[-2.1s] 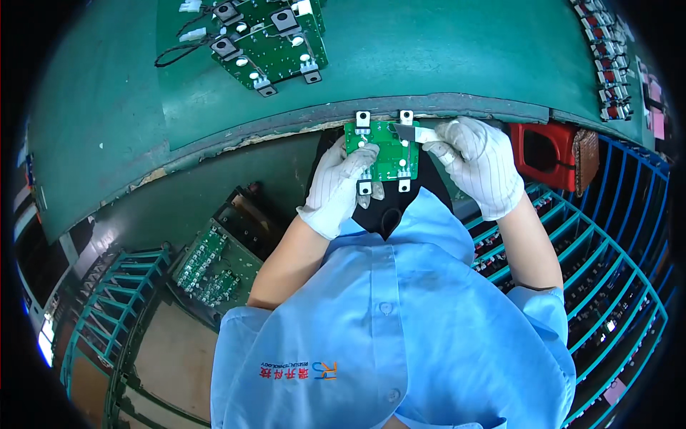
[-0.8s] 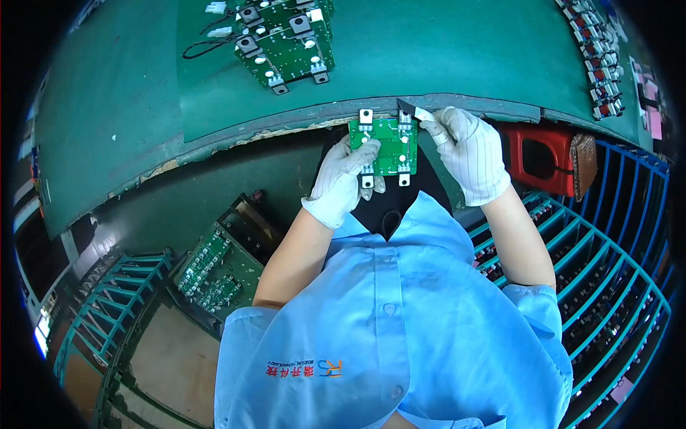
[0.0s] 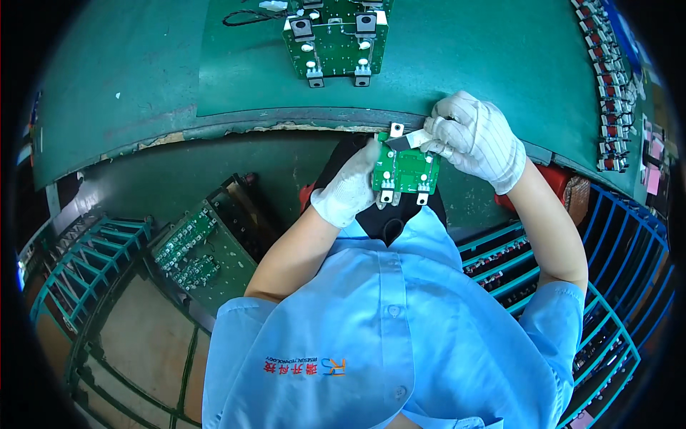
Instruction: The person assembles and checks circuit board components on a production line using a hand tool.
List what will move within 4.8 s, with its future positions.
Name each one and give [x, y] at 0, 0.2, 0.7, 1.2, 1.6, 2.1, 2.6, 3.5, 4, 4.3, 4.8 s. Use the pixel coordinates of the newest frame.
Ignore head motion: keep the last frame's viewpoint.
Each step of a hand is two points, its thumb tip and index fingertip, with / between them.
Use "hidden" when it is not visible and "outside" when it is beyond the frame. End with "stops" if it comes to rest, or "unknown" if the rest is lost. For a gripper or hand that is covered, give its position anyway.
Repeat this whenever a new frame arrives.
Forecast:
scraper knife with white taped handle: [411, 140] [412, 141] [410, 133] [409, 130] [410, 135] [412, 135] [419, 120] [401, 121] [397, 118] [399, 119] [404, 123]
left hand: [385, 146]/[417, 138] [343, 118]/[415, 125] [348, 115]/[411, 127] [350, 114]/[410, 130] [353, 115]/[411, 130] [345, 115]/[410, 132] [351, 115]/[408, 129] [349, 115]/[409, 124] [350, 114]/[405, 121] [356, 115]/[408, 126] [360, 115]/[406, 125]
right hand: [427, 149]/[433, 131] [428, 147]/[433, 130] [427, 140]/[433, 125] [426, 137]/[435, 124] [425, 138]/[435, 127] [424, 140]/[435, 129] [428, 122]/[440, 117] [404, 116]/[414, 102] [400, 115]/[412, 103] [400, 117]/[414, 105] [407, 117]/[418, 106]

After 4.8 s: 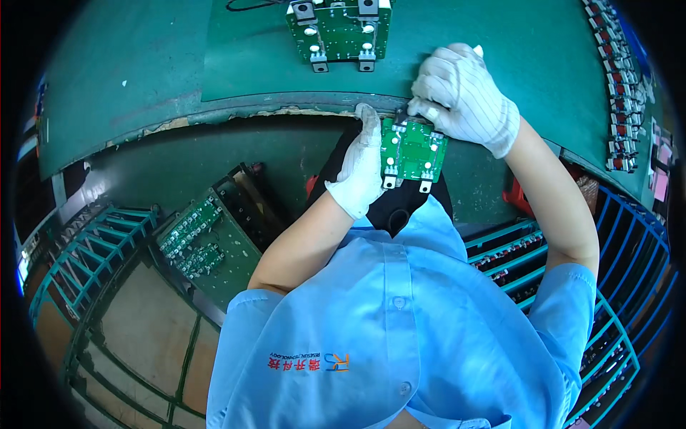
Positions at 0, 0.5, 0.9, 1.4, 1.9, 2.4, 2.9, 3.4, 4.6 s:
scraper knife with white taped handle: [409, 110] [409, 107] [435, 118] [464, 186] [425, 197] [429, 190] [428, 189] [430, 189] [397, 188]
right hand: [412, 105]/[424, 93] [408, 105]/[423, 93] [429, 123]/[444, 108] [460, 186]/[459, 192] [430, 205]/[434, 203] [431, 200]/[436, 197] [431, 199]/[436, 196] [435, 198]/[439, 194] [399, 201]/[408, 196]

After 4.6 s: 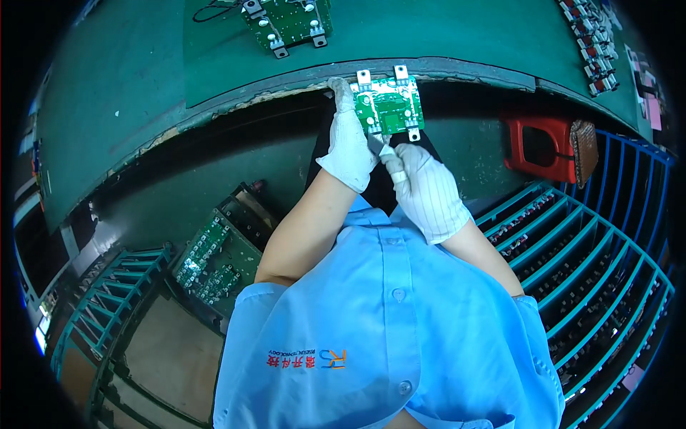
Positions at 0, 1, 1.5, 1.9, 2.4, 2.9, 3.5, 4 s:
green circuit board: [388, 107] [386, 108] [387, 149] [396, 153] [398, 166] [403, 177] [406, 181] [355, 133]
scraper knife with white taped handle: [384, 152] [400, 165] [422, 134] [452, 126] [423, 139] [429, 127] [427, 156] [434, 97]
left hand: [332, 78]/[373, 76] [331, 78]/[379, 77] [331, 103]/[385, 118] [344, 100]/[393, 119] [351, 103]/[399, 119] [364, 114]/[409, 134] [372, 110]/[412, 141] [277, 106]/[346, 93]
right hand: [388, 163]/[397, 158] [408, 172]/[412, 165] [425, 143]/[441, 132] [456, 131]/[466, 133] [432, 145]/[444, 128] [438, 142]/[448, 125] [436, 161]/[446, 144] [395, 116]/[389, 102]

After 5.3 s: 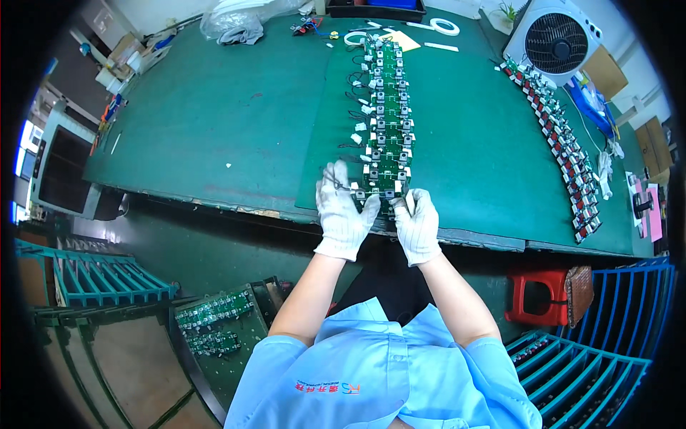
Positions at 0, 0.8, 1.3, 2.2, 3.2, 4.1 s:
green circuit board: [383, 202] [385, 202] [384, 187] [383, 194] stops
scraper knife with white taped handle: [412, 204] [398, 209] [394, 192] [455, 185] stops
left hand: [377, 200]/[340, 165] [379, 214]/[359, 179] [380, 197]/[362, 163] [384, 214]/[352, 172] [343, 183]/[333, 168] [343, 184]/[333, 168]
right hand: [399, 202]/[406, 196] [391, 212]/[409, 196] [390, 193]/[410, 182] [455, 188]/[463, 183] stops

